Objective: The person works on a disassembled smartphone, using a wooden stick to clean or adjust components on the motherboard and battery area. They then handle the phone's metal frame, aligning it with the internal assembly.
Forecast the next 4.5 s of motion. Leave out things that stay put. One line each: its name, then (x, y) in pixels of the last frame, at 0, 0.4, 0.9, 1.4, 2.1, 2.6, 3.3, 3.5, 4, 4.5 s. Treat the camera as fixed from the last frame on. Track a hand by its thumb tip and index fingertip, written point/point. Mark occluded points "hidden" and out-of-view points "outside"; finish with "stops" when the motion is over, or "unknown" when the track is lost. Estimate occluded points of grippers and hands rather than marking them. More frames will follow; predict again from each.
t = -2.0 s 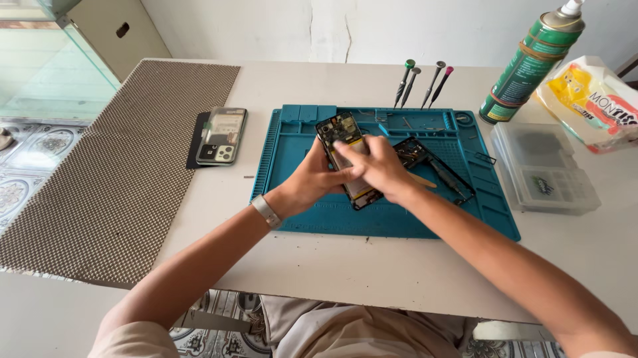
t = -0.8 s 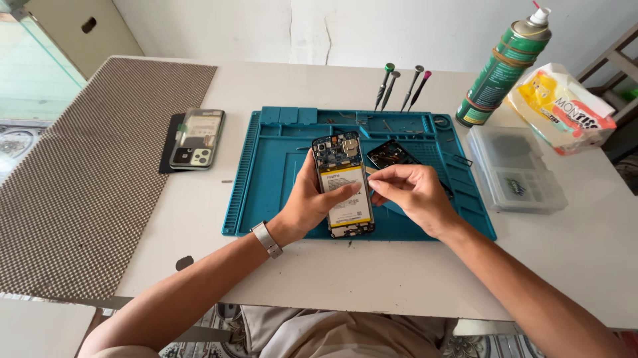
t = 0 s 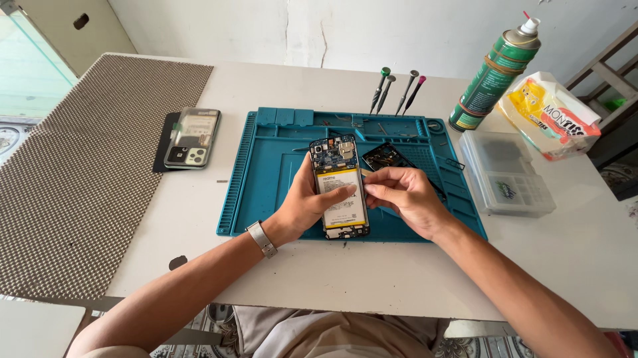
left hand: (351, 192)/(338, 163) (351, 192)/(338, 163) (352, 192)/(340, 162) (351, 192)/(340, 164) (352, 194)/(341, 164) (351, 194)/(341, 163) (353, 196)/(340, 166) (352, 197)/(341, 166) (355, 200)/(345, 168) (357, 205)/(349, 168)

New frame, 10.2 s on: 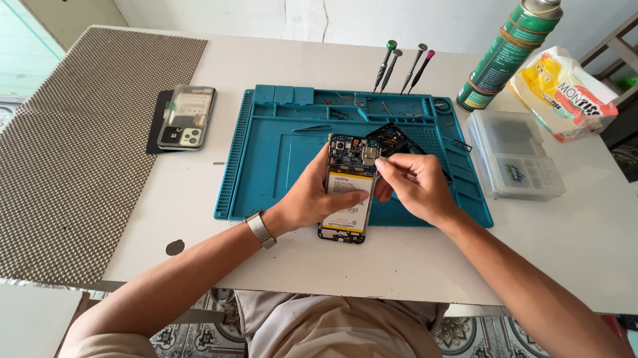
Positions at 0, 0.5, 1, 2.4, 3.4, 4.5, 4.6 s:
right hand: (381, 166)/(376, 183) (380, 165)/(378, 185) (397, 155)/(379, 181) (385, 163)/(379, 184) stops

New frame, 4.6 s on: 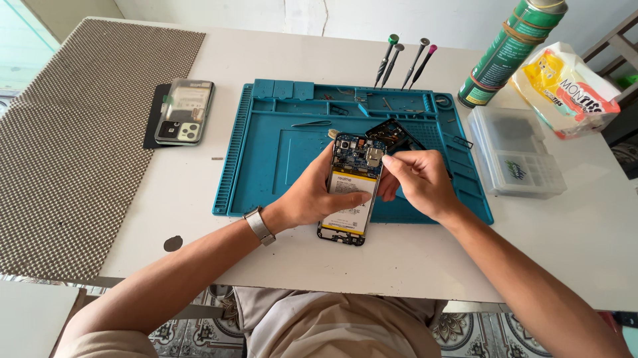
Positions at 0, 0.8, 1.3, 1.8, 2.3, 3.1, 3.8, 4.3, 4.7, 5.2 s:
opened smartphone with exposed battery and motherboard: (352, 188) (351, 188) (351, 189) (351, 189) (352, 190) (341, 192) (335, 194) stops
left hand: (366, 200)/(364, 154) (366, 200)/(364, 151) (366, 201)/(364, 153) (366, 200)/(364, 152) (366, 200)/(365, 151) (364, 180)/(359, 164) (360, 182)/(351, 176) stops

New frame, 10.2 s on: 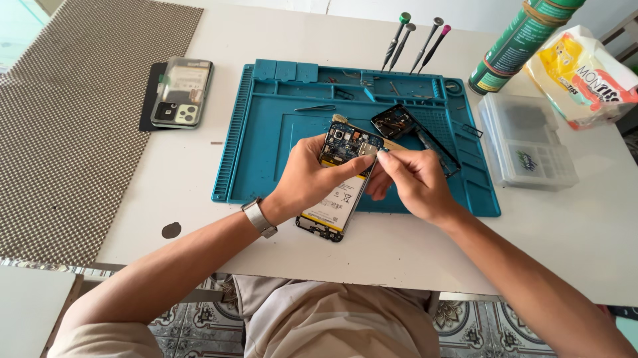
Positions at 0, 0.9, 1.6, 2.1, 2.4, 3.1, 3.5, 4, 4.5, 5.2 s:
opened smartphone with exposed battery and motherboard: (339, 181) (339, 181) (339, 183) (340, 183) (347, 180) (352, 166) (343, 189) (342, 180) (342, 179) (337, 179)
left hand: (367, 161)/(361, 157) (366, 161)/(359, 160) (368, 164)/(357, 164) (367, 165)/(358, 164) (356, 145)/(359, 153) (300, 93)/(305, 97) (301, 145)/(302, 141) (296, 156)/(302, 153) stops
right hand: (384, 155)/(370, 176) (390, 151)/(375, 172) (385, 151)/(377, 171) (383, 155)/(374, 171) (366, 170)/(363, 152) (365, 206)/(361, 147) (365, 219)/(345, 167) (364, 209)/(341, 162) (325, 179)/(320, 149) (317, 179)/(314, 156)

